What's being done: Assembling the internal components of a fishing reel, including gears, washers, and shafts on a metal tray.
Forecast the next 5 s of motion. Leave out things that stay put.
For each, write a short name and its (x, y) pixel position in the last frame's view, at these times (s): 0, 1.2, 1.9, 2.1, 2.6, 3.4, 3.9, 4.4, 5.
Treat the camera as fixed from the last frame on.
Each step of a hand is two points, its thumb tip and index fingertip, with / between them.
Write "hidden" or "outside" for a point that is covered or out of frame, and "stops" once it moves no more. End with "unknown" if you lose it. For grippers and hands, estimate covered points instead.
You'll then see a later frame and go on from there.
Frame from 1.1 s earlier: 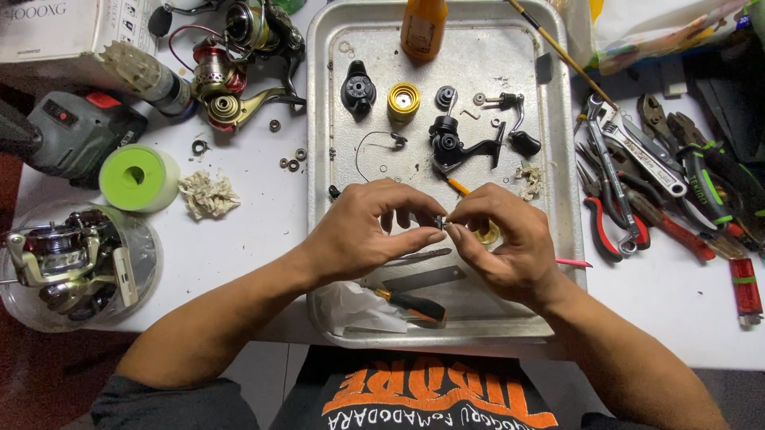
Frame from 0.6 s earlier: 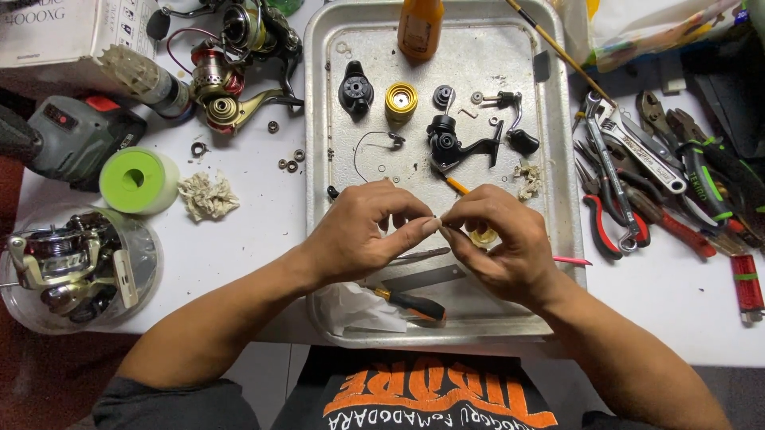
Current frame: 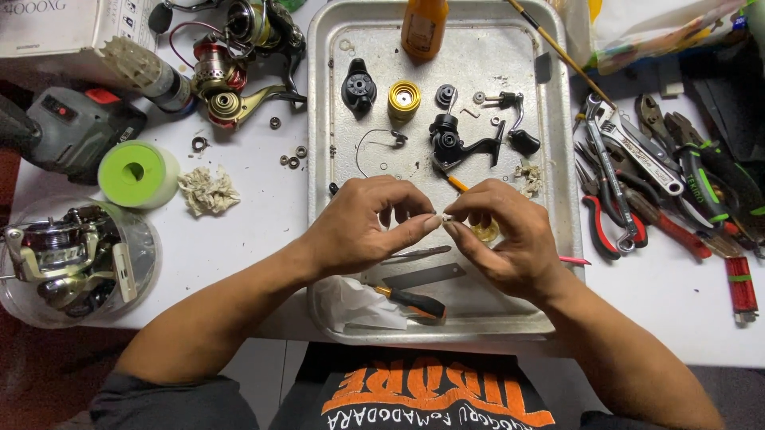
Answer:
left hand: (434, 221)/(435, 219) (440, 225)/(446, 211) stops
right hand: (450, 224)/(449, 214) (440, 232)/(445, 224) (443, 233)/(443, 218) (445, 230)/(446, 211) (444, 234)/(443, 211) (444, 233)/(441, 210) (446, 232)/(441, 208) (444, 236)/(439, 212) (441, 237)/(438, 218)

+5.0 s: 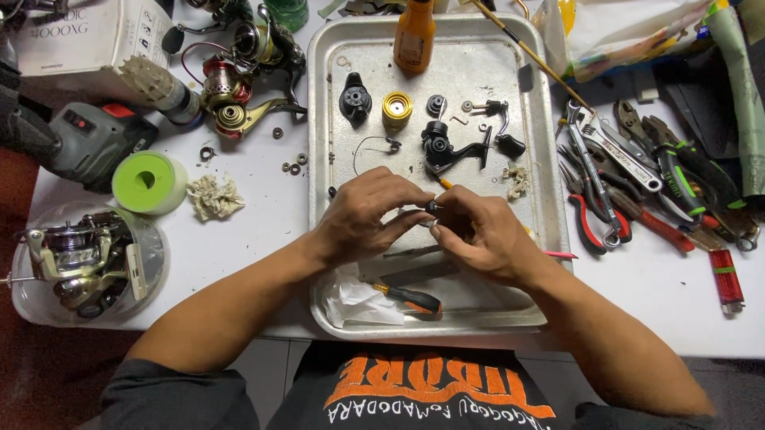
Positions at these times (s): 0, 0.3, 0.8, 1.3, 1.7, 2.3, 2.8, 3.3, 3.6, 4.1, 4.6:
small crumpled greasy tissue: (516, 180) (516, 180) (516, 180) (516, 180) (518, 179) (473, 194) (443, 215) stops
left hand: (431, 213)/(437, 203) (429, 212)/(435, 205) (430, 212)/(435, 206) (432, 217)/(434, 207) (427, 211)/(425, 194) (428, 210)/(431, 196) (430, 217)/(435, 207) (431, 218)/(434, 208) (431, 217)/(435, 210) (432, 214)/(438, 211) (436, 228)/(433, 211)
right hand: (434, 231)/(431, 214) (439, 225)/(431, 203) (441, 227)/(435, 209) (441, 226)/(437, 210) (525, 189)/(526, 162) (478, 197)/(474, 183) (449, 216)/(444, 206) (448, 219)/(448, 193) (446, 224)/(440, 211) (441, 217)/(437, 211) (443, 222)/(443, 216)

